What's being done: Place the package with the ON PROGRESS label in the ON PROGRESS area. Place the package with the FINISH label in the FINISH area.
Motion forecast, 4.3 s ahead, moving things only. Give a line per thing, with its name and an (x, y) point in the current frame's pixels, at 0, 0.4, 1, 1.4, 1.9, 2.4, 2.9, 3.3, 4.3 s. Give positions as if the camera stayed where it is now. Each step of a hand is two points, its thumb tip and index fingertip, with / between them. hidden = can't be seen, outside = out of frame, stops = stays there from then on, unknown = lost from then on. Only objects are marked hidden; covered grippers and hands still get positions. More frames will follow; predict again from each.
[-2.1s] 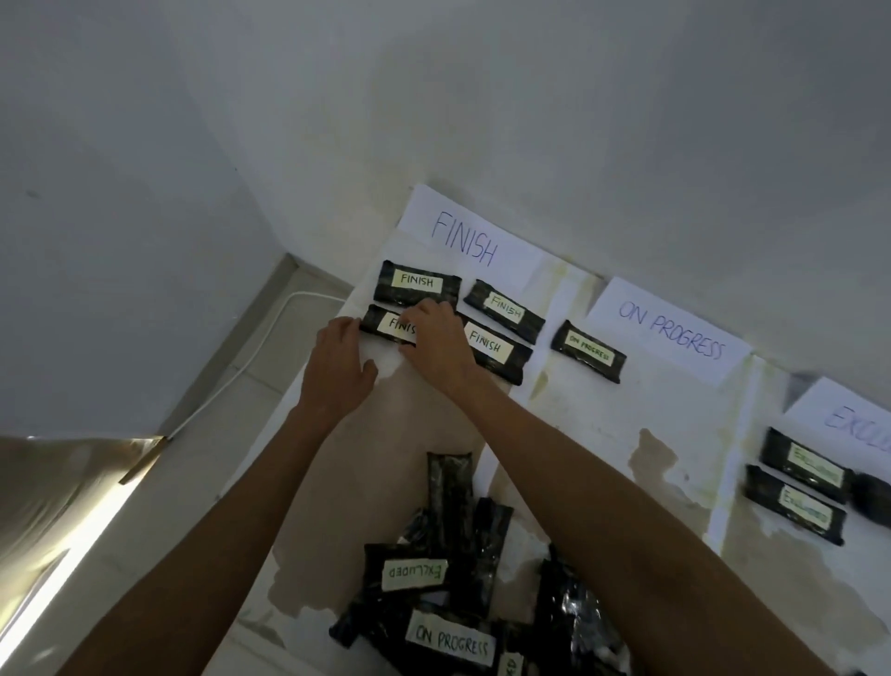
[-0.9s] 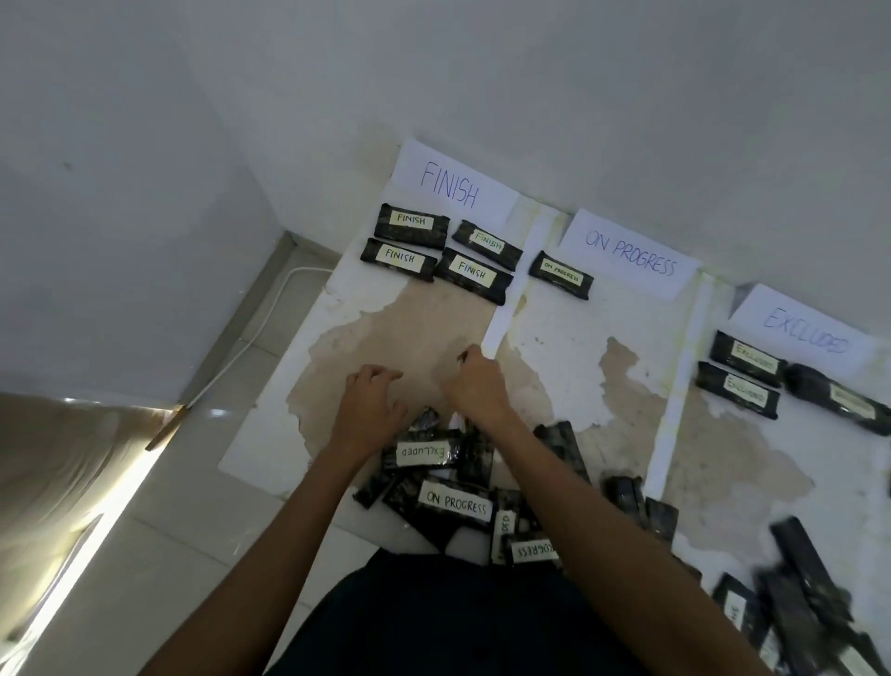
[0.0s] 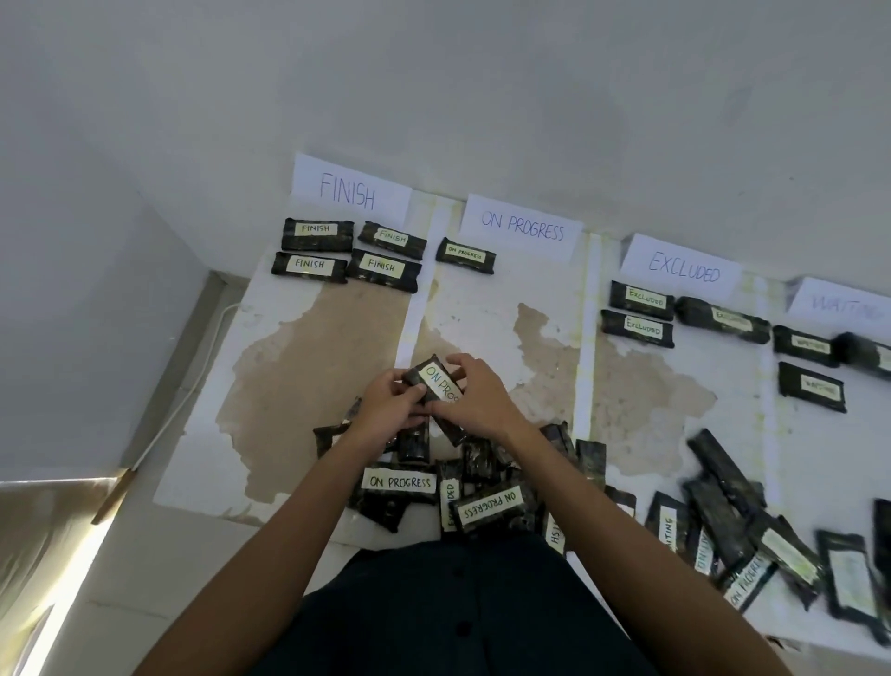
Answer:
black package labeled ON PROGRESS: (441, 386) (511, 328) (532, 275) stops
black package labeled FINISH: hidden (473, 447) (473, 447) (473, 447) (470, 424) (484, 427) (504, 405) (504, 400) (370, 305)
left hand: (421, 386)/(420, 379) (480, 334)/(471, 316) (483, 317)/(479, 285) (477, 325)/(477, 295) (450, 382)/(450, 371) (455, 395)/(463, 387) (481, 390)/(480, 373) (484, 392)/(481, 368) (329, 347)/(321, 316)
right hand: (428, 400)/(446, 357) (511, 350)/(516, 312) (540, 292)/(537, 268) (529, 304)/(531, 274) (459, 423)/(482, 403) (487, 427)/(490, 408) (514, 430)/(520, 410) (516, 431)/(520, 405) (388, 319)/(382, 303)

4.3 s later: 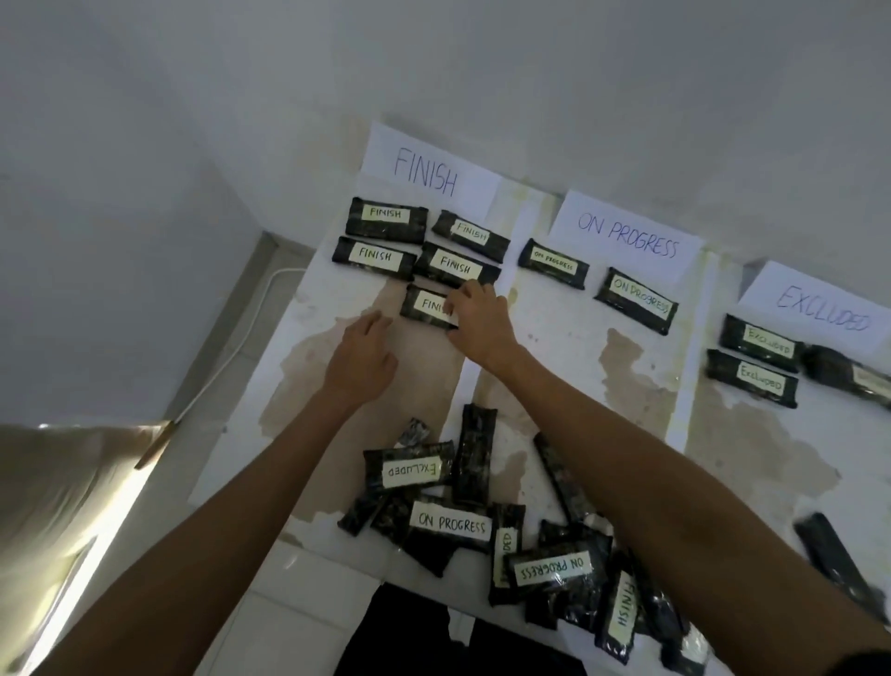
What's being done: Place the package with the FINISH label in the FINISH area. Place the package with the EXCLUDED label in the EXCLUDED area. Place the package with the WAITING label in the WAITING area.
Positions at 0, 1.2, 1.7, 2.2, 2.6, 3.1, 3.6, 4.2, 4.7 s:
black package labeled EXCLUDED: (409, 470) (470, 437) (592, 476) (802, 472) (830, 423) (851, 430) stops
black package labeled WAITING: (833, 555) (833, 555) (833, 555) (833, 555) (833, 555) (833, 555) outside outside outside
left hand: (389, 354)/(384, 316) (436, 458)/(447, 428) (567, 468)/(583, 444) (736, 474)/(749, 441) (772, 459)/(782, 427) (765, 482)/(774, 449) (821, 553)/(817, 521) (849, 552)/(862, 551) outside
right hand: (457, 328)/(453, 308) (468, 451)/(497, 413) (621, 503)/(611, 451) (827, 513)/(842, 464) (853, 451)/(869, 415) (848, 486)/(863, 449) outside outside outside

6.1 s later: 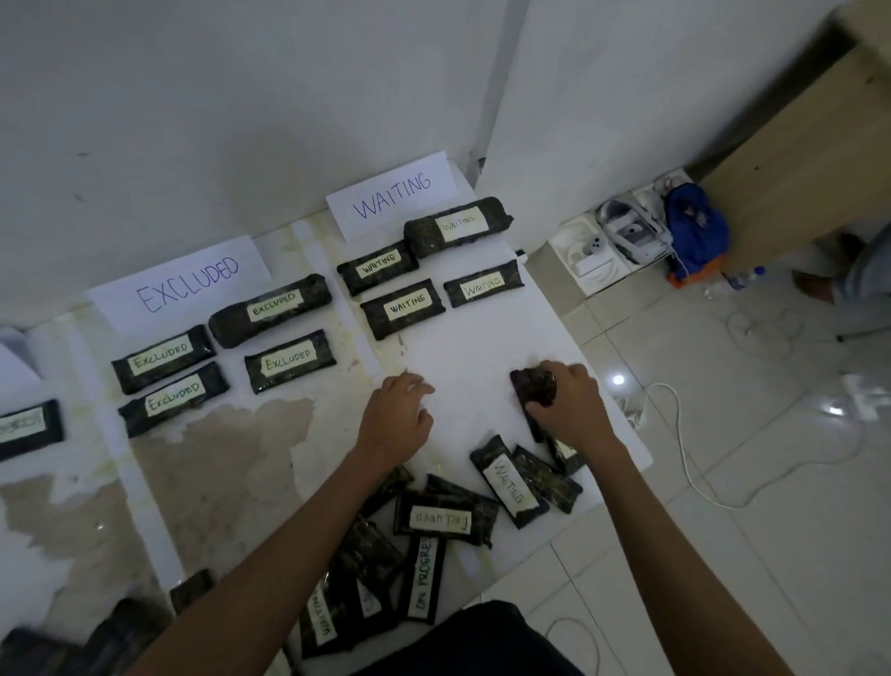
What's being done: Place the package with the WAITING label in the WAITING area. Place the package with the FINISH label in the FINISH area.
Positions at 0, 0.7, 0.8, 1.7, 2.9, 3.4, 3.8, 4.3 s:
large black package labeled FINISH: (561, 440) (478, 422) (468, 426) (166, 546) outside outside outside outside
left hand: (422, 411)/(429, 393) (450, 449)/(456, 432) (433, 451)/(440, 434) (22, 647)/(55, 578) outside outside outside outside
right hand: (529, 406)/(543, 370) (495, 409)/(496, 412) (484, 421)/(489, 416) (171, 595)/(149, 516) outside outside outside outside

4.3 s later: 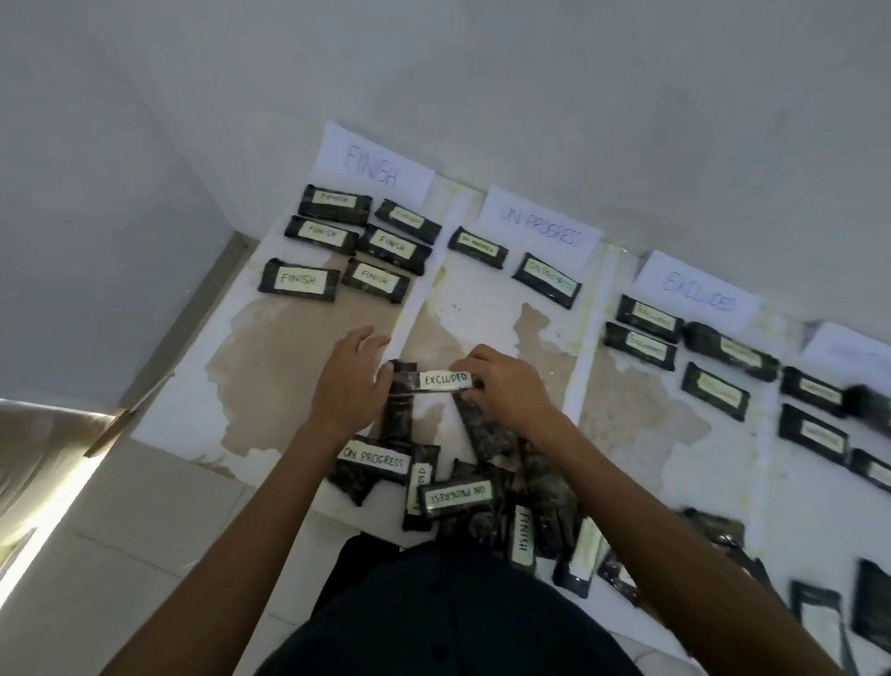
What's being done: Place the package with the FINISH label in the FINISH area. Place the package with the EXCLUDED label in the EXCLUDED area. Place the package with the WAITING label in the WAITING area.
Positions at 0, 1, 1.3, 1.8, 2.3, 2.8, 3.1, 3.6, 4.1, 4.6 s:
slim black package labeled EXCLUDED: (434, 381) (629, 379) (622, 376) (634, 381) stops
rounded black package labeled WAITING: (548, 499) (548, 499) (548, 499) (539, 470) (580, 487) (599, 473) (639, 474) (797, 487) (796, 480) (805, 479)
left hand: (386, 361)/(385, 337) (590, 388)/(590, 353) (580, 392)/(581, 357) (534, 441)/(531, 411) (557, 441)/(562, 418) (583, 440)/(572, 430) (627, 446)/(613, 434) (753, 487)/(748, 462) (751, 481)/(758, 444) (745, 513)/(755, 479)
right hand: (462, 388)/(453, 364) (661, 398)/(656, 381) (652, 400)/(647, 377) (529, 515)/(548, 465) (602, 498)/(583, 477) (608, 511)/(615, 461) (654, 511)/(659, 459) (839, 522)/(831, 485) (838, 508)/(829, 472) (848, 591)/(890, 591)

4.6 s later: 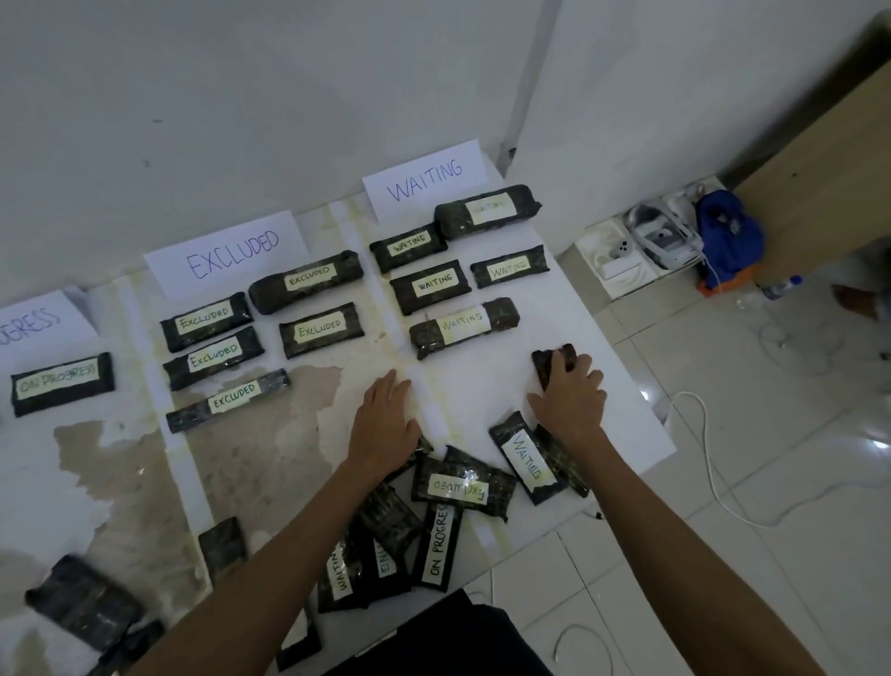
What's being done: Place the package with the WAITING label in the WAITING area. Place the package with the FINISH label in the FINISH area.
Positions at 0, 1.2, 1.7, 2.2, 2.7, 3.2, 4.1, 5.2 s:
wide black package labeled FINISH: (558, 374) (440, 413) (320, 451) (52, 564) outside outside outside outside
small black package labeled WAITING: outside outside outside outside outside outside outside (70, 609)
left hand: (410, 419)/(404, 378) (407, 414)/(411, 407) (266, 463)/(272, 447) outside outside outside outside (16, 619)/(53, 586)
right hand: (535, 394)/(561, 362) (423, 452)/(441, 386) (311, 502)/(303, 428) (21, 630)/(6, 556) outside outside outside (99, 635)/(49, 595)

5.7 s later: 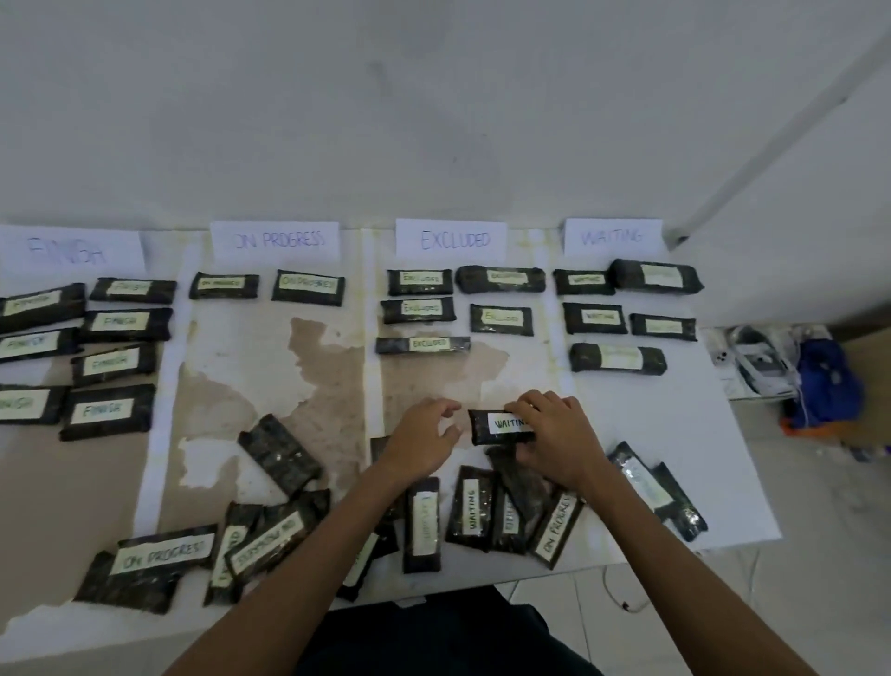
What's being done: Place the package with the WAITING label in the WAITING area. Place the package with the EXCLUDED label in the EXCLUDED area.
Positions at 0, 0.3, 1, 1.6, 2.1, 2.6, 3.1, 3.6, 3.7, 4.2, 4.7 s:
small black package labeled WAITING: (505, 425) (610, 418) (680, 392) (696, 375) stops
wide black package labeled WAITING: (642, 479) (642, 479) (642, 479) (642, 479) (636, 481) (696, 428) (698, 413) stops
glossy black package labeled EXCLUDED: (679, 503) (679, 503) (679, 503) (679, 503) (679, 503) (679, 503) (679, 503) (684, 491) (682, 485) (654, 474) (554, 408)
left hand: (458, 422)/(460, 402) (540, 416)/(542, 390) (615, 429)/(610, 410) (616, 432)/(611, 418) (613, 448)/(611, 431) (630, 442)/(624, 423) (636, 447)/(637, 424) (642, 479)/(651, 455) (649, 484)/(654, 457) (616, 467)/(633, 459) (514, 406)/(514, 392)
right hand: (522, 450)/(511, 414) (627, 447)/(619, 410) (705, 407)/(693, 382) (693, 413)/(689, 381) (632, 539)/(635, 486) (719, 441)/(697, 409) (702, 445)/(693, 413) (683, 492)/(683, 470) (686, 488)/(687, 470) (659, 483)/(697, 443) (574, 429)/(564, 398)

